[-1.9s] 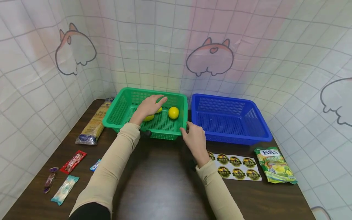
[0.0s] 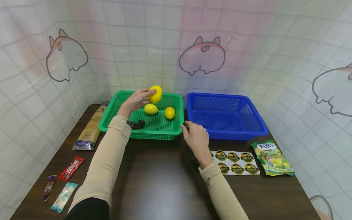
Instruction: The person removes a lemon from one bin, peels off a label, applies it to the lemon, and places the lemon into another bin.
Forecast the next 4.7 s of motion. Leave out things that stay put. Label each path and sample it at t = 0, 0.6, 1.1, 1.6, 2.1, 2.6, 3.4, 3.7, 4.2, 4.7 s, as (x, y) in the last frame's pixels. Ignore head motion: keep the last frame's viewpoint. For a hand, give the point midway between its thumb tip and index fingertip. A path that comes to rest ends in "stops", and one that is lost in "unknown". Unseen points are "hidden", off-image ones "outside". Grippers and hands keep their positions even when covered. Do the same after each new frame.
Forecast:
yellow lemon: (156, 94) (170, 117) (178, 149) (180, 152) (183, 152) (185, 153) (184, 152) (184, 151) (183, 145) (185, 146)
round black and gold sticker: (206, 154) (206, 154) (206, 154) (204, 154) (196, 147) (186, 150) (185, 151) (186, 151) (183, 145) (185, 145)
left hand: (157, 92) (171, 113) (179, 143) (181, 147) (183, 146) (184, 147) (183, 143) (185, 144) (183, 139) (184, 139)
right hand: (182, 124) (200, 145) (204, 152) (204, 150) (198, 144) (187, 144) (186, 144) (186, 143) (185, 139) (188, 140)

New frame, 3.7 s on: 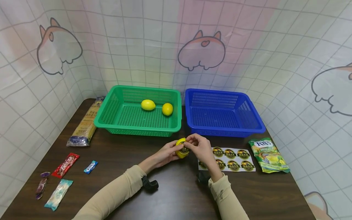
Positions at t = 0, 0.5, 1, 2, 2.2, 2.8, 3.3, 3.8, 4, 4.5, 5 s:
yellow lemon: (182, 148) (182, 142) (184, 143) (180, 152) (180, 154) (183, 155) (194, 125) (199, 100) (198, 102) (196, 109) (195, 112)
round black and gold sticker: (184, 149) (182, 143) (184, 142) (183, 151) (183, 152) (185, 152) (196, 123) (201, 96) (201, 98) (197, 106) (195, 107)
left hand: (183, 142) (182, 136) (182, 137) (180, 145) (180, 147) (181, 147) (182, 140) (191, 131) (193, 127) stops
right hand: (184, 141) (184, 136) (186, 137) (181, 147) (180, 148) (181, 148) (192, 120) (197, 96) (197, 99) (195, 107) (195, 107)

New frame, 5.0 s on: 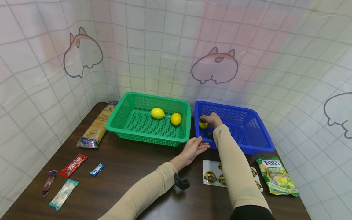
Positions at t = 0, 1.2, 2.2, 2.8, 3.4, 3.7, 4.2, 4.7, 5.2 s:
yellow lemon: (203, 123) (215, 124) stops
yellow lemon: (176, 119) (176, 119) (176, 119) (176, 119) (176, 119) (176, 120) (176, 120) (184, 101) (193, 125)
round black and gold sticker: (203, 119) (213, 119) hidden hidden hidden hidden hidden hidden hidden
left hand: (201, 138) (190, 152) (185, 125) (179, 104) (181, 114) (178, 117) (177, 118) (183, 101) (192, 123)
right hand: (203, 118) (200, 136) (187, 132) (186, 132) (187, 132) (187, 132) (187, 133) (187, 132) (193, 143)

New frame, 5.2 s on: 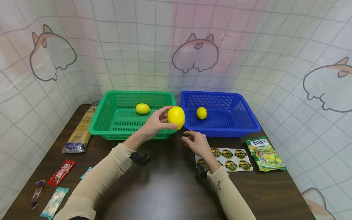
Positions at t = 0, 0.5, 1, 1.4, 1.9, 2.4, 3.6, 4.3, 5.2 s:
yellow lemon: (176, 118) (181, 147) (187, 154) (188, 152) (187, 152) (187, 154) (187, 152) (187, 147) (189, 149)
round black and gold sticker: (216, 153) (216, 153) (215, 153) (215, 153) (196, 147) (188, 151) (189, 153) (188, 150) (189, 149)
left hand: (177, 116) (182, 144) (188, 151) (189, 149) (188, 149) (188, 150) (186, 143) (186, 139) (188, 141)
right hand: (182, 135) (211, 147) (213, 150) (214, 148) (198, 142) (190, 145) (188, 145) (187, 142) (186, 142)

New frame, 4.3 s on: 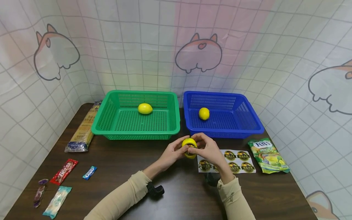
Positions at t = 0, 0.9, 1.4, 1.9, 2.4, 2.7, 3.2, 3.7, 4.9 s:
yellow lemon: (190, 148) (191, 150) (191, 151) (191, 151) (191, 152) (191, 151) (191, 150) (192, 149) (199, 96)
round black and gold sticker: (190, 151) (191, 150) (191, 150) (191, 150) (191, 151) (191, 151) (191, 147) (191, 147) (197, 93)
left hand: (188, 139) (190, 141) (190, 141) (190, 141) (189, 141) (188, 141) (188, 141) (186, 141) (191, 130)
right hand: (189, 142) (188, 143) (188, 143) (189, 142) (190, 142) (190, 141) (190, 140) (190, 139) (197, 91)

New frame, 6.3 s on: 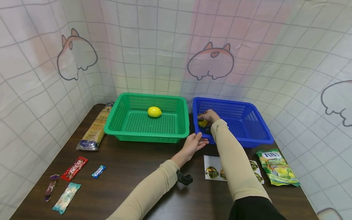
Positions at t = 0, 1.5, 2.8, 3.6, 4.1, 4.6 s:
left hand: (201, 133) (196, 143) (180, 112) (158, 104) (157, 111) (158, 117)
right hand: (199, 116) (201, 140) (185, 128) stops

